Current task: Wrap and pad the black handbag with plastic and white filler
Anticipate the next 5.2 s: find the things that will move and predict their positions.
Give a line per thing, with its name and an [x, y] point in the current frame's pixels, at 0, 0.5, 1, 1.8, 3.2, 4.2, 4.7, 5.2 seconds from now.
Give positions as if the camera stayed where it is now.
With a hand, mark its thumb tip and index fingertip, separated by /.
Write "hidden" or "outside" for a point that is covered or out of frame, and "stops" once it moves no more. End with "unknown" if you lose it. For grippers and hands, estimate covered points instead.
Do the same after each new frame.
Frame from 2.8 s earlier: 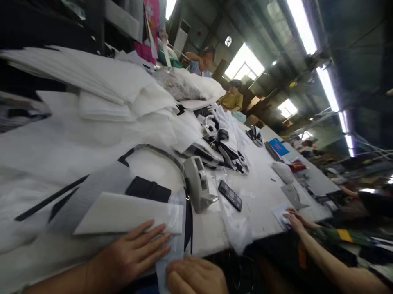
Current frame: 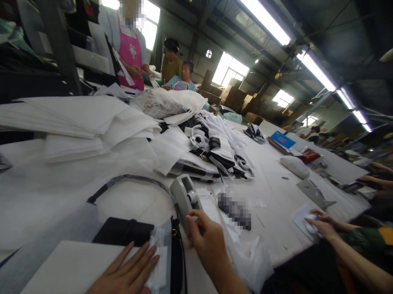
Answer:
clear plastic strip: [161, 255] [160, 257] [161, 259] [161, 261] [161, 252] [167, 241] stops
piece of clear tape: hidden [204, 214] [218, 241] [189, 255] [155, 229] hidden hidden hidden
left hand: [150, 284]/[162, 259] [151, 288]/[164, 261] [150, 284]/[163, 260] [153, 286]/[164, 261] [150, 279]/[162, 261] outside/[120, 282] outside outside
right hand: [187, 219]/[184, 215] [205, 214]/[202, 219] [219, 235]/[217, 239] [190, 255]/[189, 256] [156, 227]/[154, 222] [177, 264]/[164, 256] outside outside/[81, 289]

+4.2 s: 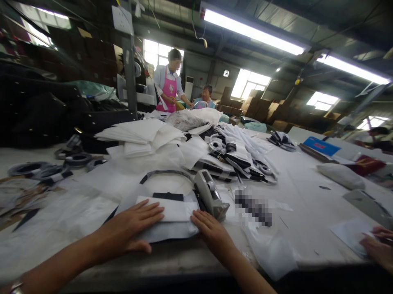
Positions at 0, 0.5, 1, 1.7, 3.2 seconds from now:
left hand: [151, 250]/[167, 216] [126, 233]/[146, 224] [125, 237]/[145, 226] [133, 242]/[144, 217] [125, 237]/[135, 229]
right hand: [200, 228]/[190, 218] [157, 244]/[152, 216] [159, 233]/[147, 218] [147, 254]/[147, 216] [140, 245]/[141, 212]

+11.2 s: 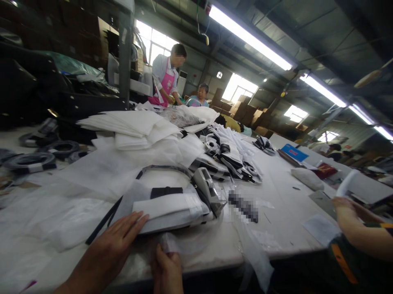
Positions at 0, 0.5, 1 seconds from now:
folded white foam pad: [166, 207] [164, 202] [165, 191]
clear plastic strip: [170, 244] [154, 251] [118, 259]
left hand: [126, 237]/[146, 218] [130, 229]/[143, 211] [128, 219]/[139, 198]
right hand: [158, 236]/[151, 240] [158, 243]/[156, 243] [118, 233]/[104, 241]

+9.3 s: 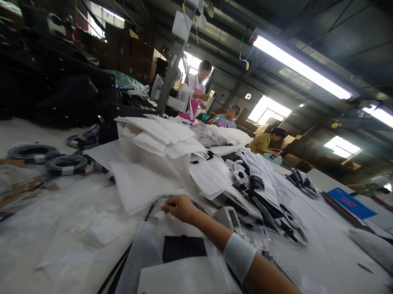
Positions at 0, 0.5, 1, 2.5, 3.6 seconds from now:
clear plastic strip: [161, 216] [154, 216] [167, 279] outside outside
right hand: [162, 209]/[163, 213] [158, 211]/[156, 218] [179, 279]/[156, 261] outside outside

